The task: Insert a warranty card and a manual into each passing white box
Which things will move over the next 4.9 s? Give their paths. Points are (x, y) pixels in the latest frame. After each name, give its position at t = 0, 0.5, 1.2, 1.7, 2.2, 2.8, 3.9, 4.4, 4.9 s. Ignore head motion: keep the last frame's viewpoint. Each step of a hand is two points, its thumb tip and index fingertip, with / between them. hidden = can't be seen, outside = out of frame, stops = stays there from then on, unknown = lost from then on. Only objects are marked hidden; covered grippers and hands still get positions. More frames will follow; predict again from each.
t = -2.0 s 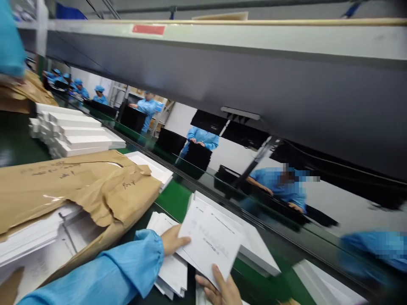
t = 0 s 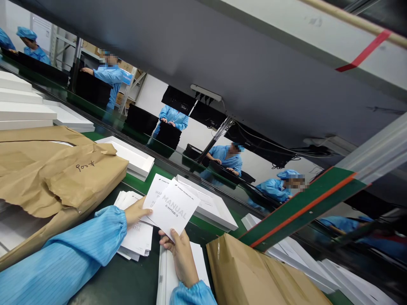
white manual booklet: (174, 209) (175, 210) (181, 211) (182, 211) (181, 212) (185, 213) (179, 209) (179, 209) (180, 203)
white warranty card: (156, 198) (157, 198) (161, 198) (161, 200) (160, 202) (165, 198) (143, 163) (150, 163) (146, 165)
left hand: (156, 211)/(160, 196) (156, 210)/(160, 198) (160, 213)/(159, 209) (158, 213)/(159, 210) (158, 214)/(158, 206) (152, 206)/(153, 202) (144, 161)/(141, 158) (141, 168)/(144, 163) (147, 174)/(151, 175)
right hand: (173, 226)/(169, 221) (172, 227)/(169, 220) (178, 226)/(174, 221) (177, 225)/(175, 221) (175, 228)/(174, 224) (179, 225)/(181, 223) (173, 226)/(176, 224) (174, 225)/(179, 219) (184, 221)/(182, 225)

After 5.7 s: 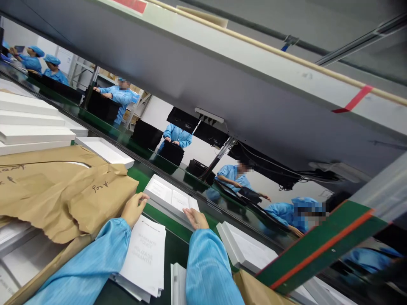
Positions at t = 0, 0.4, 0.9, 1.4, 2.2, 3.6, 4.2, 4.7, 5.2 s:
white manual booklet: (184, 203) (250, 250) stops
white warranty card: (145, 254) (145, 254) (150, 260) (146, 257) (187, 241) (166, 222) (168, 228) (169, 231) (164, 227)
white manual booklet: (181, 286) (181, 286) (181, 286) (181, 286) (181, 286) hidden (183, 242) (192, 242) (188, 240)
left hand: (146, 200)/(149, 200) (140, 213)/(140, 210) (149, 237)/(151, 226) (143, 228)/(147, 220) (173, 241)/(174, 226) (160, 232)/(160, 220) (168, 242)/(168, 225) (169, 245)/(166, 231) (167, 238)/(164, 226)
right hand: (192, 204)/(190, 203) (179, 236)/(178, 232) (165, 267)/(167, 251) (166, 269)/(168, 250) (198, 263)/(193, 267) unknown

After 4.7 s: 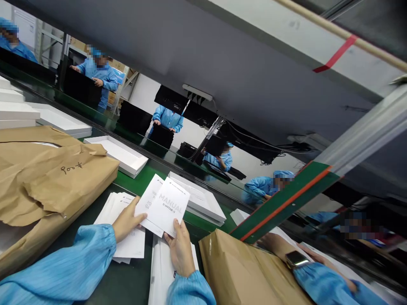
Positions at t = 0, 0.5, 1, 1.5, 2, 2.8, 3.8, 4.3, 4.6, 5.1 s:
white warranty card: (150, 202) (147, 199) (147, 198) (150, 200) (150, 197) (152, 200) hidden hidden (163, 198) (158, 168)
white manual booklet: (169, 207) (165, 206) (164, 205) (167, 205) (168, 204) (172, 207) (180, 203) (177, 203) (179, 205) (186, 206)
right hand: (176, 218)/(175, 212) (166, 221)/(161, 219) (167, 221)/(161, 220) (168, 221)/(160, 220) (168, 222)/(160, 220) (168, 222)/(160, 220) (171, 221)/(164, 218) (171, 221)/(164, 218) (172, 220)/(167, 218) (181, 219)/(181, 215)

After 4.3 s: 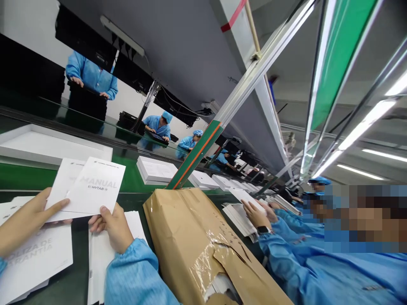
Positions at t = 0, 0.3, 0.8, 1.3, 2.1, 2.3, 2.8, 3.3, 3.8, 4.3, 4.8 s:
white warranty card: hidden (71, 188) (65, 146) (57, 145) outside stops
white manual booklet: (97, 186) (101, 188) (114, 184) (103, 185) (94, 158) (99, 157) (109, 158) (112, 160) (92, 172) stops
white warranty card: (37, 254) (37, 254) (37, 254) (37, 254) (37, 254) (37, 254) (37, 254) (37, 254) (24, 242) (33, 239) (54, 210)
right hand: (104, 204)/(96, 203) (105, 202)/(100, 201) (117, 196)/(117, 191) (113, 197)/(111, 194) (111, 153)/(111, 160) (114, 152)/(114, 151) (112, 161)/(113, 162) (108, 163)/(109, 164) (15, 299)/(18, 256) (21, 288)/(27, 250) (116, 296)/(119, 257)

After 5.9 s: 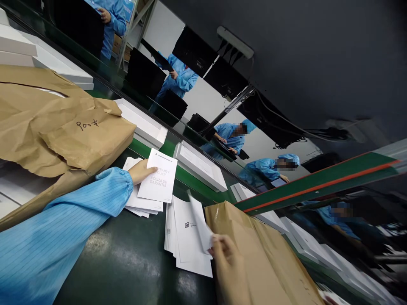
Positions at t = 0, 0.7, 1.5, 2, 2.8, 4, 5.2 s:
white warranty card: (158, 176) (160, 174) (173, 165) (170, 164) (171, 163) (163, 134) (186, 153)
white manual booklet: (200, 223) (180, 168) (198, 180) (196, 180) (198, 176) (203, 180) (189, 146)
left hand: (160, 169)/(161, 165) (166, 173)/(165, 160) (167, 173)/(167, 167) (167, 176)/(168, 168) (169, 178)/(167, 166) (157, 128)/(156, 127) (138, 145)/(140, 143)
right hand: (213, 235)/(213, 242) (189, 189)/(188, 197) (186, 190)/(179, 185) (187, 191)/(180, 191) (189, 191)/(183, 191) (194, 191)/(199, 186) (197, 155)/(200, 157)

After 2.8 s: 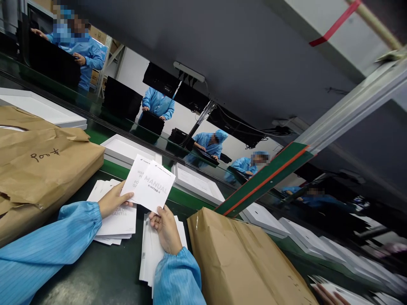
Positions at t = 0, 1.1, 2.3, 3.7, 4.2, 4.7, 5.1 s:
white warranty card: (135, 179) (131, 152) (145, 166) stops
white manual booklet: (153, 186) (162, 190) (154, 161) (154, 174) stops
white warranty card: (118, 217) (118, 217) (118, 217) (128, 200) (128, 199) (129, 186) (129, 188)
white manual booklet: (158, 252) (158, 252) (158, 252) (158, 252) (158, 252) (158, 252) (164, 246)
left hand: (136, 194)/(137, 183) (128, 147)/(128, 147) (106, 166)/(109, 164) unknown
right hand: (159, 204)/(155, 205) (166, 203)/(172, 197) (168, 167)/(170, 169) (141, 205)/(144, 213) (136, 207)/(141, 214) (160, 258)/(163, 236) (165, 282)/(170, 248)

